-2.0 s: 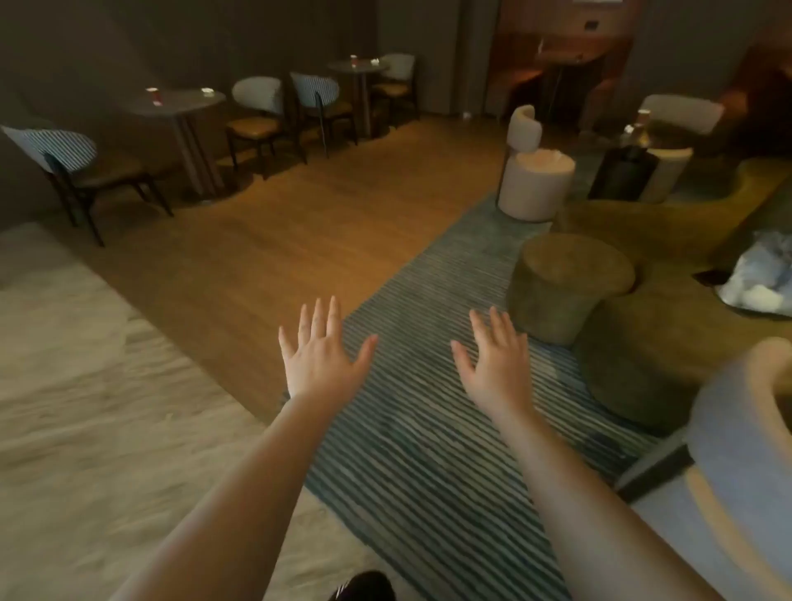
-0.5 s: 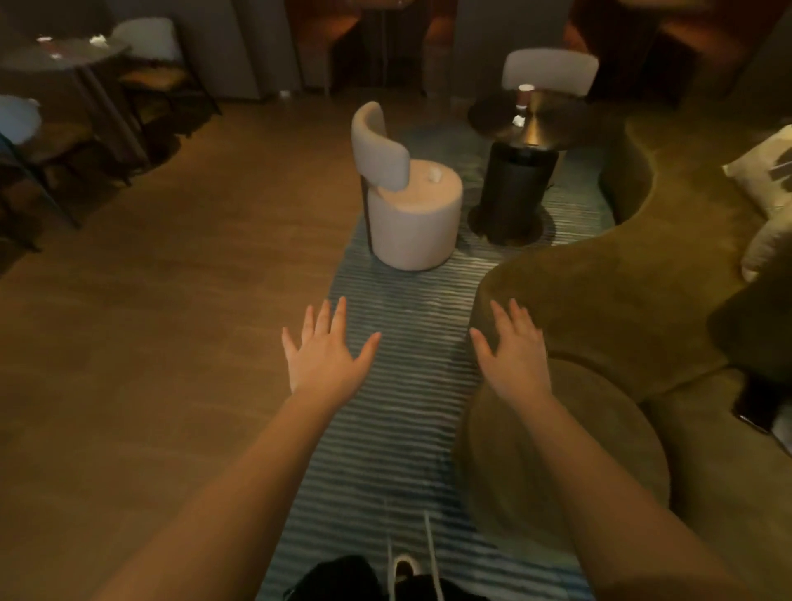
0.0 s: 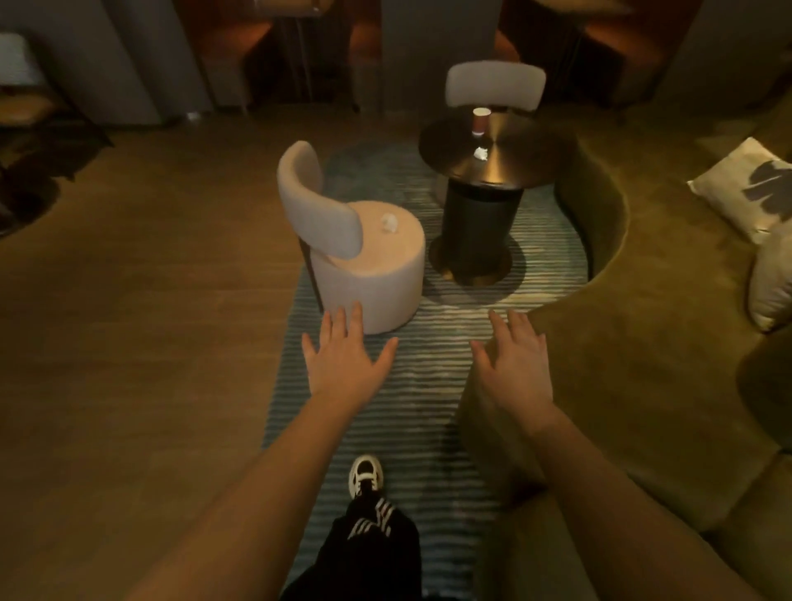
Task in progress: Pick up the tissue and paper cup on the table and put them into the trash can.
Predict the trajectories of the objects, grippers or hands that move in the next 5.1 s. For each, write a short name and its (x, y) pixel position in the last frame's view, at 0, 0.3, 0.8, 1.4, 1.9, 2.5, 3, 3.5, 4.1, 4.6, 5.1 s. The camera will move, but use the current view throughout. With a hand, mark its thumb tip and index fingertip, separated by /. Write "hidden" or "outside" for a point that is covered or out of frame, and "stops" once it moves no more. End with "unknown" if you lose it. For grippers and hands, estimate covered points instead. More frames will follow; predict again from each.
red paper cup: (480, 121) (480, 121) (480, 121) (480, 121) (480, 121) (480, 121) (480, 121) (476, 122) (503, 125) (586, 169) (590, 317)
small crumpled white tissue: (480, 154) (480, 154) (480, 154) (480, 154) (475, 150) (459, 107) (483, 65) (456, 108) (472, 100) (563, 130) (606, 259)
crumpled translucent wrapper: (389, 223) (389, 223) (389, 223) (389, 223) (394, 222) (432, 128) (478, 71) (452, 115) (472, 106) (565, 133) (612, 269)
left hand: (393, 336)/(356, 301) (394, 211)/(369, 198) (422, 153)/(403, 142) (411, 185)/(395, 182) (400, 216)/(387, 207) (428, 125)/(427, 115) (490, 66)/(483, 62) (458, 110)/(452, 109) (475, 101)/(472, 100) (566, 127)/(566, 127) (608, 255)/(618, 257)
right hand: (475, 338)/(493, 310) (461, 223)/(480, 210) (474, 163)/(487, 156) (470, 152)/(472, 144) (469, 157)/(469, 151) (459, 111)/(457, 102) (493, 69)/(491, 52) (470, 115)/(477, 102) (496, 110)/(506, 102) (575, 146)/(600, 144) (588, 280)/(622, 297)

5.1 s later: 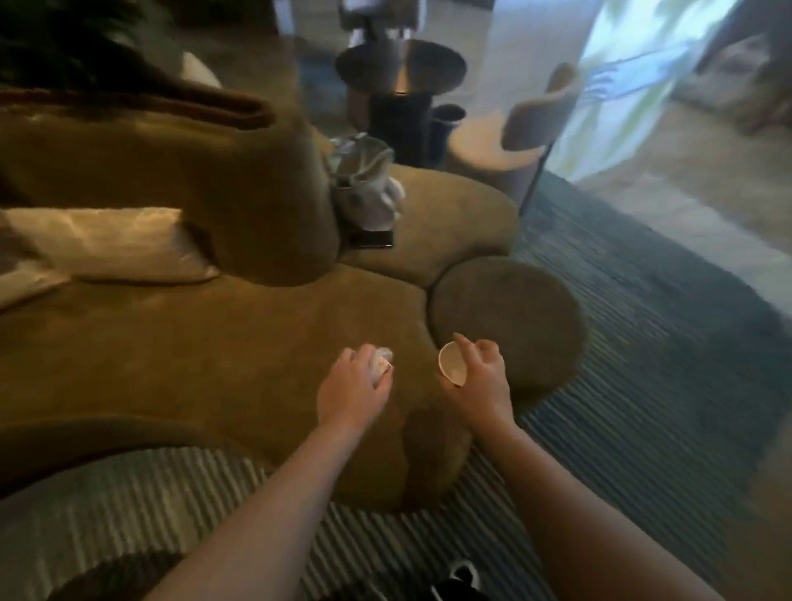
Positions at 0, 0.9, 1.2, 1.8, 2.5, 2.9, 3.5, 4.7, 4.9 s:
red paper cup: (454, 363) outside outside (779, 103) (644, 30) (578, 22) (506, 24) (454, 71) hidden
small crumpled white tissue: (380, 367) (688, 251) (698, 198) (697, 113) (593, 61) (546, 63) (493, 69) (457, 110) (457, 110)
crumpled translucent wrapper: (381, 359) (697, 244) (707, 190) (704, 104) (598, 53) (548, 55) (493, 63) (459, 108) (459, 108)
left hand: (389, 363)/(378, 353) (732, 233)/(720, 234) (745, 172)/(731, 175) (737, 81)/(725, 85) (624, 26)/(616, 32) (569, 28)/(565, 30) (506, 33)/(503, 37) (474, 69)/(475, 77) (489, 37)/(492, 45)
right hand: (436, 373)/(459, 330) outside outside (774, 101)/(783, 88) (643, 31)/(642, 18) (578, 23)/(572, 14) (510, 25)/(498, 21) (459, 67)/(447, 69) (472, 37)/(462, 42)

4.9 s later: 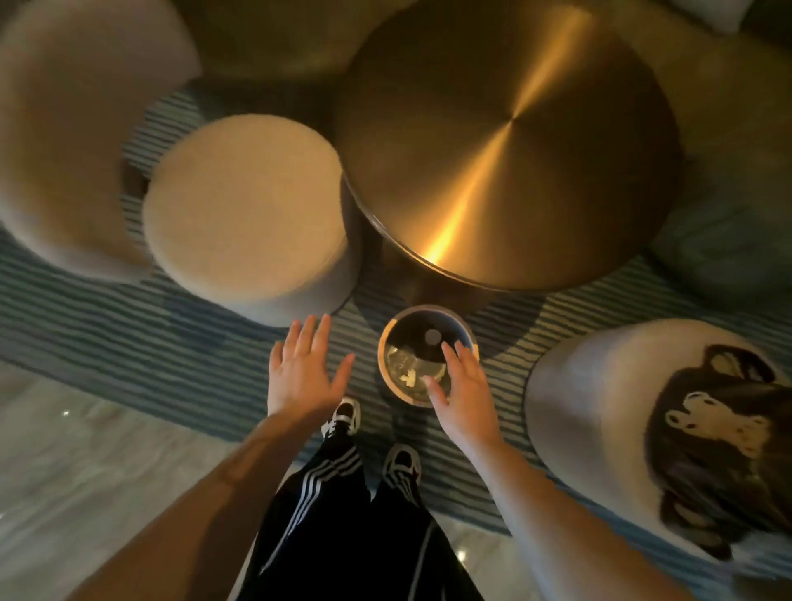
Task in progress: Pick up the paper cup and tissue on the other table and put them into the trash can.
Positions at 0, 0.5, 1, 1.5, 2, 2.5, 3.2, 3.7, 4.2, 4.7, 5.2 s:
left hand: (351, 350)/(322, 310) outside outside outside outside outside outside outside outside outside outside
right hand: (426, 371)/(445, 339) (141, 358)/(155, 306) outside outside outside outside outside outside outside outside outside

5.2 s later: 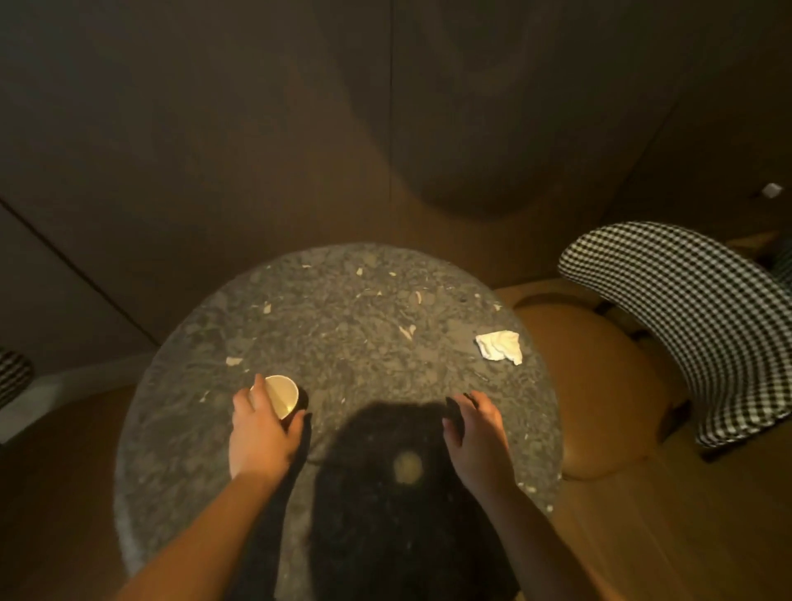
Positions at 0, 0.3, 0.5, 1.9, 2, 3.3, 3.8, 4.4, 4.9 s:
red paper cup: (280, 399) (357, 376) (370, 375) (367, 433) (379, 441) hidden hidden hidden hidden
crumpled white tissue: (500, 347) (500, 347) (497, 341) (430, 478) (438, 493) hidden hidden hidden hidden
left hand: (304, 413)/(258, 379) (377, 392)/(353, 351) (390, 390)/(369, 344) (372, 465)/(369, 401) (383, 476)/(383, 409) unknown
right hand: (446, 420)/(454, 397) (473, 368)/(483, 346) (468, 357)/(477, 331) (425, 494)/(424, 465) (435, 503)/(440, 468) unknown

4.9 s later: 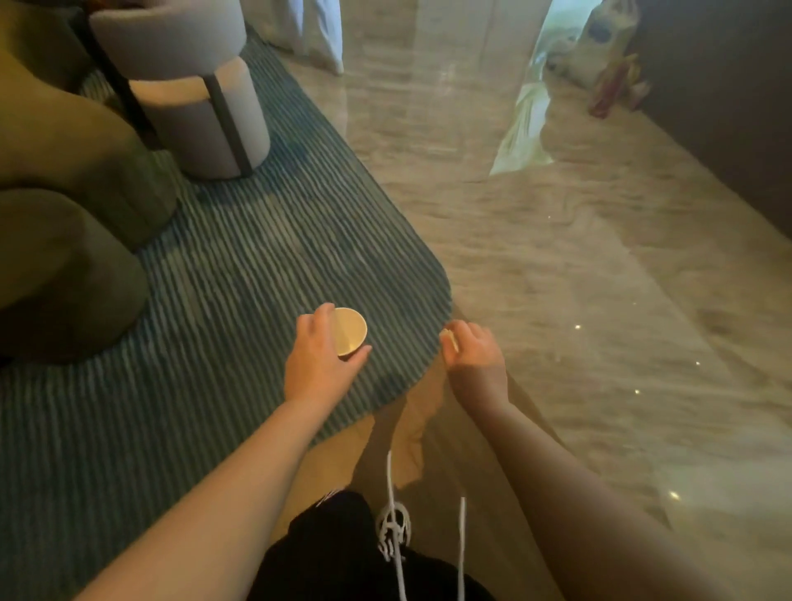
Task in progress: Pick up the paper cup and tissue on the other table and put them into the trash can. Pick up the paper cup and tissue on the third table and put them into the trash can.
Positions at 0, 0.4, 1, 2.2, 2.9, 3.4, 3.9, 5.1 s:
red paper cup: (345, 332) (356, 156) (345, 13) outside outside outside outside hidden
crumpled white tissue: (448, 337) hidden hidden hidden outside outside outside hidden
left hand: (368, 343)/(332, 308) (374, 165)/(346, 141) (358, 19)/(336, 2) outside outside outside outside outside
right hand: (447, 337)/(445, 334) (434, 163)/(433, 166) (403, 18)/(401, 23) outside outside outside outside outside

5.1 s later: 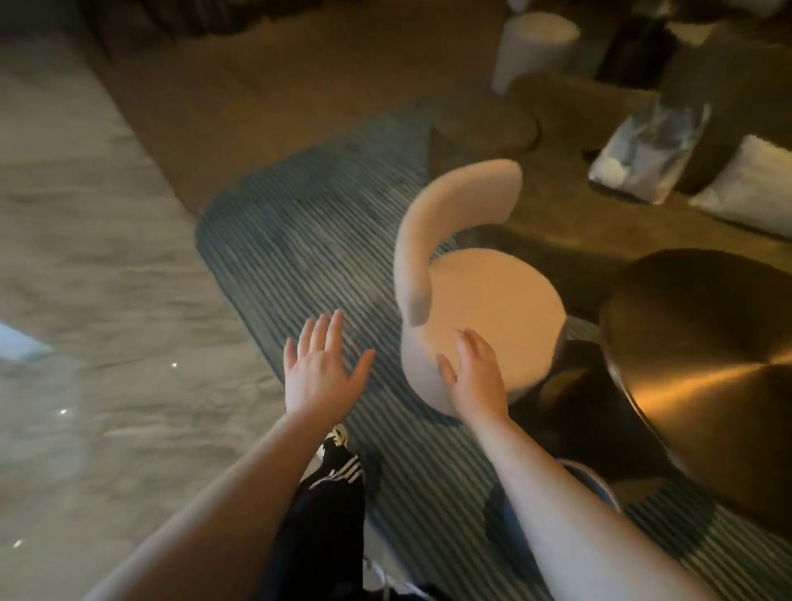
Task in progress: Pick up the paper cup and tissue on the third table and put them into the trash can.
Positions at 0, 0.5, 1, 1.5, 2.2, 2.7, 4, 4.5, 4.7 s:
left hand: (369, 347)/(335, 308) (250, 173)/(228, 159) (291, 75)/(275, 67) outside outside outside outside outside outside
right hand: (441, 354)/(453, 329) (311, 174)/(321, 162) (339, 87)/(348, 80) (379, 12)/(386, 11) outside outside outside outside outside

